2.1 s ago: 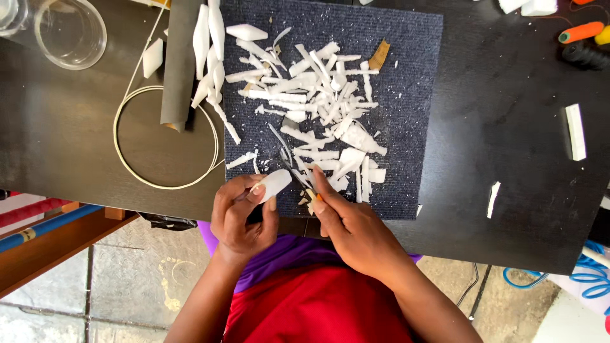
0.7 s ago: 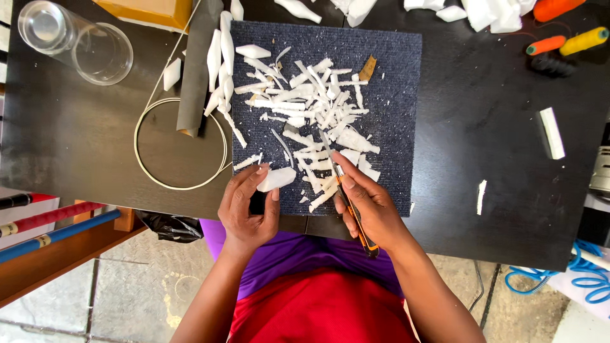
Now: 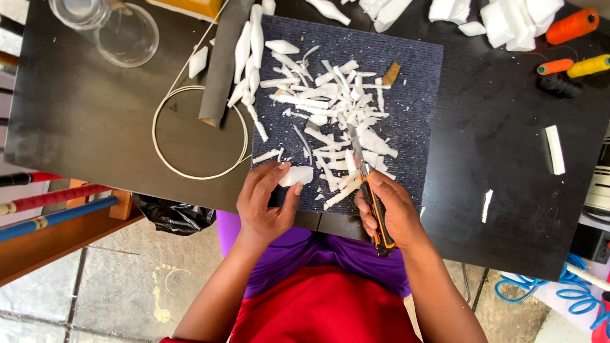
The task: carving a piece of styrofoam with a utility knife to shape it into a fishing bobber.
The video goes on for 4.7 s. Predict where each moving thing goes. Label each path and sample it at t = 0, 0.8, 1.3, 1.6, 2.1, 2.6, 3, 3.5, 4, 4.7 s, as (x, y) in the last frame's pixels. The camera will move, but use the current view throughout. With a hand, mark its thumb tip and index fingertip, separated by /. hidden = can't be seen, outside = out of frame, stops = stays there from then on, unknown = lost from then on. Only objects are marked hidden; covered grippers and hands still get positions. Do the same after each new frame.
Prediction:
orange and black utility knife: (369, 193) (364, 193) (338, 211) (339, 209) (329, 195) (328, 197) (334, 202) (336, 202) (336, 200) (342, 202)
left hand: (296, 184)/(286, 167) (304, 183)/(298, 167) (302, 192)/(300, 180) (298, 193)/(297, 184) (302, 194)/(298, 185) (301, 193)/(298, 183) (300, 192)/(297, 183) (298, 193)/(297, 183) (298, 192)/(296, 185) (302, 189)/(292, 176)
right hand: (372, 178)/(357, 157) (369, 195)/(361, 163) (345, 222)/(332, 191) (346, 220)/(330, 191) (334, 203)/(318, 177) (335, 205)/(318, 181) (339, 210)/(322, 187) (340, 208)/(323, 185) (339, 206)/(324, 182) (350, 208)/(331, 185)

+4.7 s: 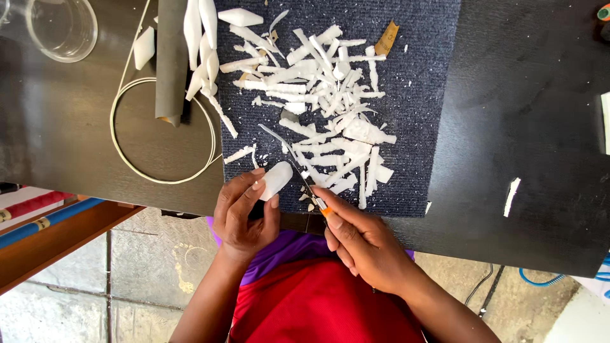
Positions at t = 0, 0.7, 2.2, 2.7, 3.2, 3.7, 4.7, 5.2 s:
orange and black utility knife: (324, 210) (318, 216) (310, 228) (309, 228) (308, 227) (305, 221) (306, 213) (309, 211)
left hand: (274, 199)/(260, 186) (270, 200)/(247, 191) (276, 195)/(255, 187) (272, 194)/(250, 184) (270, 197)/(248, 188) stops
right hand: (331, 219)/(313, 187) (323, 229)/(305, 196) (314, 238)/(297, 206) (314, 237)/(297, 204) (313, 240)/(298, 207) (309, 229)/(293, 199) (307, 221)/(293, 189) (310, 216)/(296, 186)

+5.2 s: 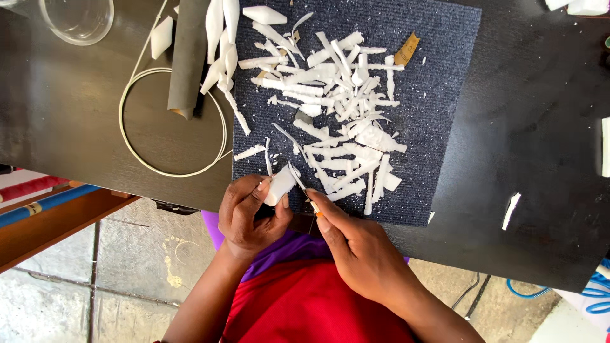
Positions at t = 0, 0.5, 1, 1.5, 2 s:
orange and black utility knife: (319, 214) (327, 220) (321, 229) (325, 232) (318, 223)
right hand: (321, 220)/(307, 189) (332, 230)/(317, 196) (324, 238)/(309, 204) (329, 241)/(312, 206) (322, 232)/(305, 199)

